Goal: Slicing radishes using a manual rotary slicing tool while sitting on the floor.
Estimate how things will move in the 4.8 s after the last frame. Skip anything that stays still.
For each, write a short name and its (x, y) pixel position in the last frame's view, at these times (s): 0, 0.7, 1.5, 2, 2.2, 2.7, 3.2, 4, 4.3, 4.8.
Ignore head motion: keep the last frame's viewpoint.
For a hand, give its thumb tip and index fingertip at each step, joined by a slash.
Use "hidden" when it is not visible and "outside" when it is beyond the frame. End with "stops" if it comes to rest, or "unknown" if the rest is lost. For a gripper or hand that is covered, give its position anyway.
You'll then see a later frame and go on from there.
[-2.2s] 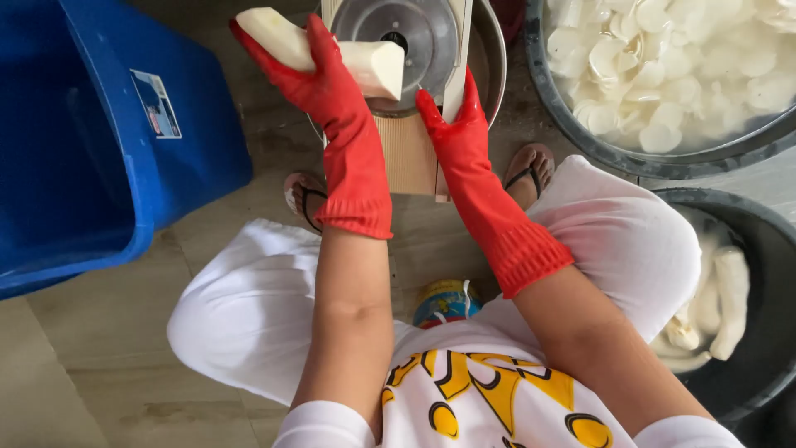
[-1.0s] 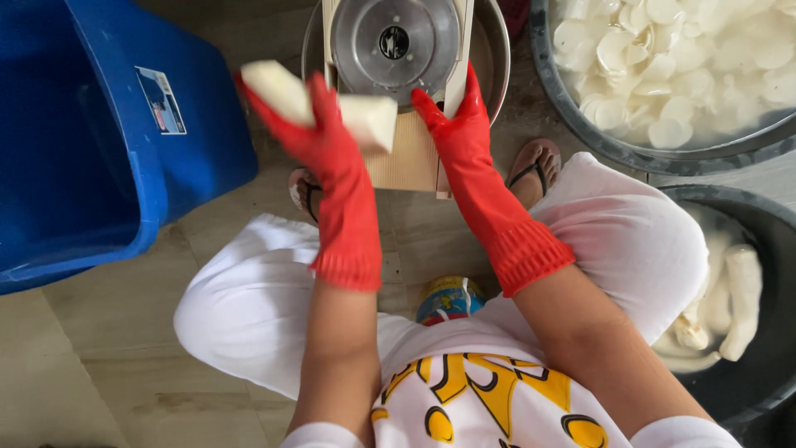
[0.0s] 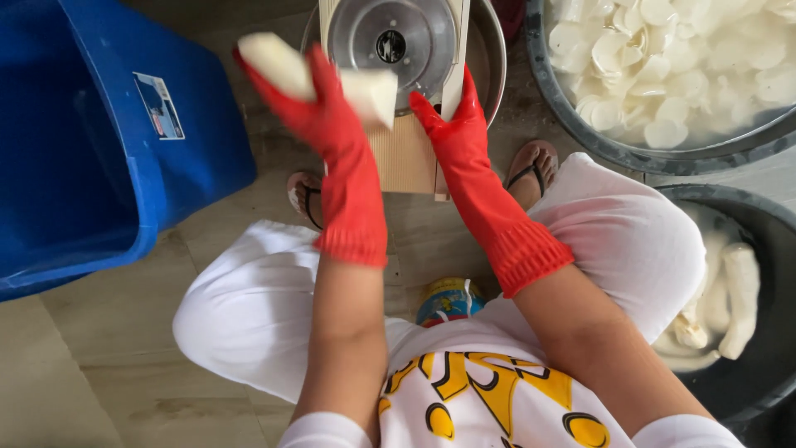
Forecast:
peeled white radish: (323, 83) (322, 125) (344, 80) (361, 166) (371, 174) (380, 169) (380, 112) (377, 81) (374, 173) (376, 172)
left hand: (322, 56)/(249, 55) (317, 104)/(250, 106) (345, 72)/(291, 14) (366, 211)/(350, 182) (388, 216)/(379, 203) (397, 205)/(395, 194) (393, 151)/(390, 130) (393, 125)/(387, 103) (386, 212)/(380, 196) (392, 212)/(387, 194)
right hand: (413, 103)/(458, 63) (413, 99)/(459, 60) (431, 69)/(395, 65) (388, 150)/(375, 92) (429, 96)/(433, 60) (425, 90)/(464, 55) (423, 91)/(462, 57) (422, 87)/(461, 53) (417, 90)/(458, 52) (416, 89)/(457, 50)

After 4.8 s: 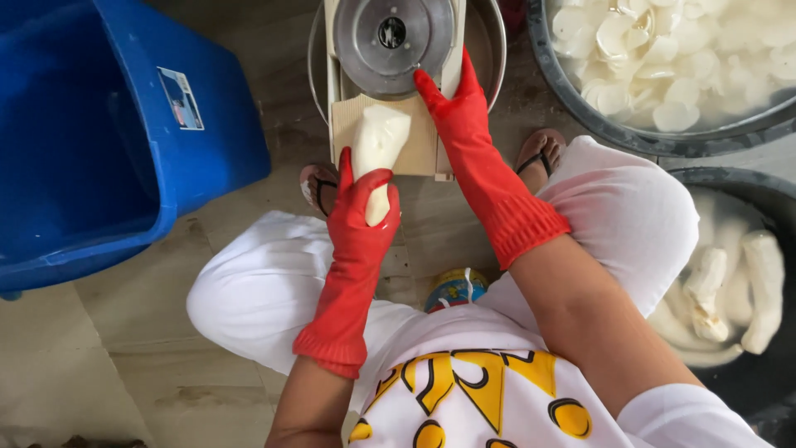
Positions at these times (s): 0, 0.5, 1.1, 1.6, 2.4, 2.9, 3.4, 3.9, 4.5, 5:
peeled white radish: (377, 156) (376, 154) (380, 147) (382, 147) (385, 75) (382, 78) (385, 80) (384, 84) (362, 83) (334, 109)
left hand: (393, 195)/(387, 176) (392, 192)/(385, 172) (393, 180)/(385, 164) (396, 184)/(388, 165) (397, 111)/(391, 91) (396, 115)/(389, 91) (398, 117)/(392, 93) (398, 120)/(388, 97) (368, 113)/(352, 96) (355, 146)/(337, 133)
right hand: (417, 81)/(456, 44) (418, 81)/(456, 46) (417, 83)/(455, 48) (419, 84)/(457, 47) (422, 83)/(460, 49) (419, 83)/(458, 50) (421, 82)/(458, 49) (421, 83)/(457, 47) (438, 73)/(473, 44) (437, 89)/(443, 45)

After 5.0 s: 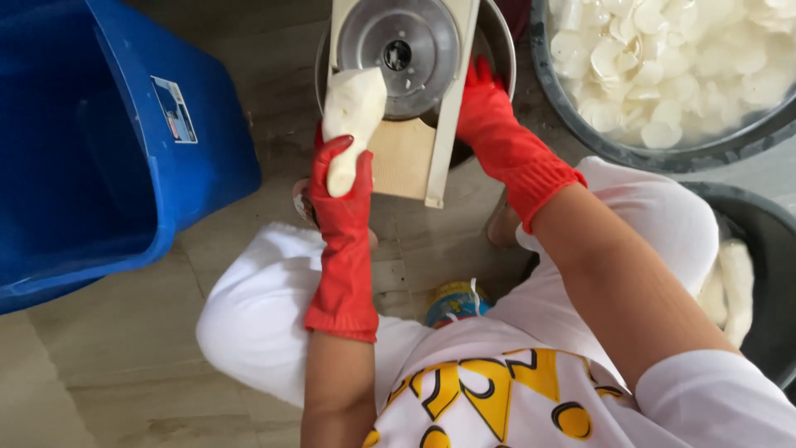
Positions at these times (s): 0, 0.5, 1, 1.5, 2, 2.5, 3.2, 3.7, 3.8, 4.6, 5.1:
peeled white radish: (351, 122) (376, 126) (362, 128) (359, 121) (353, 128) (352, 124) (334, 119) (338, 131) (338, 128) (334, 140) (333, 141)
handful of radish slices: hidden hidden hidden (499, 80) (494, 110) hidden hidden hidden hidden hidden hidden
left hand: (369, 159)/(354, 146) (398, 153)/(385, 142) (384, 156)/(371, 147) (381, 162)/(361, 144) (378, 165)/(358, 150) (380, 149)/(358, 140) (318, 97)/(311, 96) (336, 106)/(263, 99) (339, 106)/(265, 92) (326, 117)/(257, 108) (327, 121)/(257, 112)
right hand: (441, 103)/(448, 60) (435, 83)/(449, 48) (464, 71)/(485, 48) (495, 87)/(519, 57) (511, 112)/(535, 55) (448, 115)/(481, 78) (392, 146)/(391, 122) (422, 106)/(466, 73) (422, 106)/(460, 80) (414, 109)/(463, 79) (412, 112)/(459, 80)

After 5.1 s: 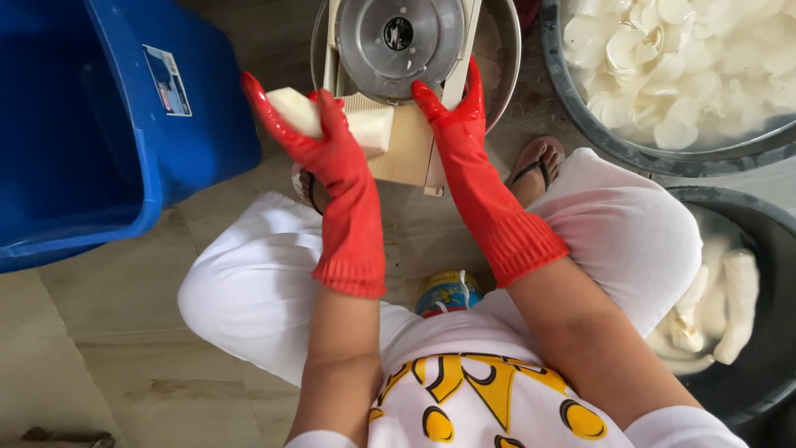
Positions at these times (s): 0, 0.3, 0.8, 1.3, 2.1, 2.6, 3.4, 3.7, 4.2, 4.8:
peeled white radish: (331, 121) (347, 47) (340, 51) (346, 52) (336, 123) (339, 117) (347, 44) (340, 116) (344, 108) (344, 106)
left hand: (325, 99)/(250, 87) (342, 15)/outside (332, 19)/(255, 2) (340, 19)/outside (331, 100)/(259, 90) (336, 93)/(265, 78) (345, 16)/outside (338, 94)/(269, 78) (344, 86)/(274, 72) (346, 86)/(275, 66)

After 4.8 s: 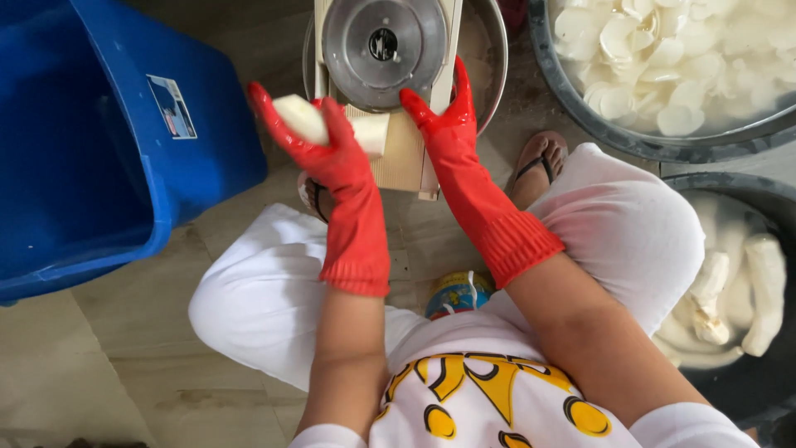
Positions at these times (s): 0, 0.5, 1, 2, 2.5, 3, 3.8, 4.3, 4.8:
peeled white radish: (331, 126) (331, 129) (338, 56) (335, 123) (343, 134) (350, 61) (391, 161) (388, 141) (383, 154)
left hand: (331, 106)/(261, 95) (330, 109)/(261, 98) (314, 30)/(260, 24) (325, 123)/(287, 94) (327, 110)/(314, 113) (325, 31)/(311, 32) (413, 178)/(401, 154) (406, 159)/(397, 135) (403, 171)/(392, 151)
right hand: (402, 100)/(454, 57) (403, 98)/(454, 55) (428, 72)/(454, 40) (378, 155)/(370, 85) (413, 90)/(463, 39) (414, 95)/(456, 54) (412, 86)/(451, 50) (414, 86)/(459, 51) (411, 85)/(460, 50)

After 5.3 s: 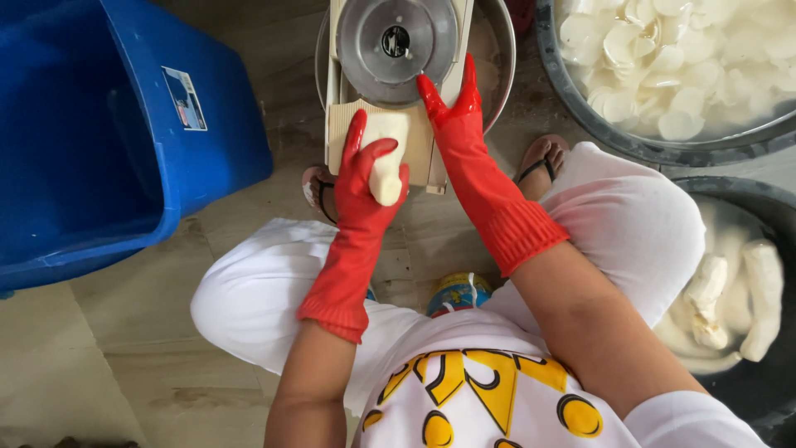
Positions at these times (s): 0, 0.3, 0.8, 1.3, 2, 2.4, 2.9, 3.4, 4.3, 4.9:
peeled white radish: (387, 153) (398, 84) (395, 95) (395, 113) (396, 117) (393, 145) (395, 129) (395, 107) (351, 91) (342, 80)
left hand: (404, 169)/(393, 143) (420, 103)/(405, 79) (414, 115)/(402, 91) (413, 130)/(401, 106) (415, 136)/(401, 110) (414, 162)/(399, 135) (414, 145)/(398, 120) (415, 125)/(400, 99) (365, 71)/(331, 74) (356, 60)/(315, 61)

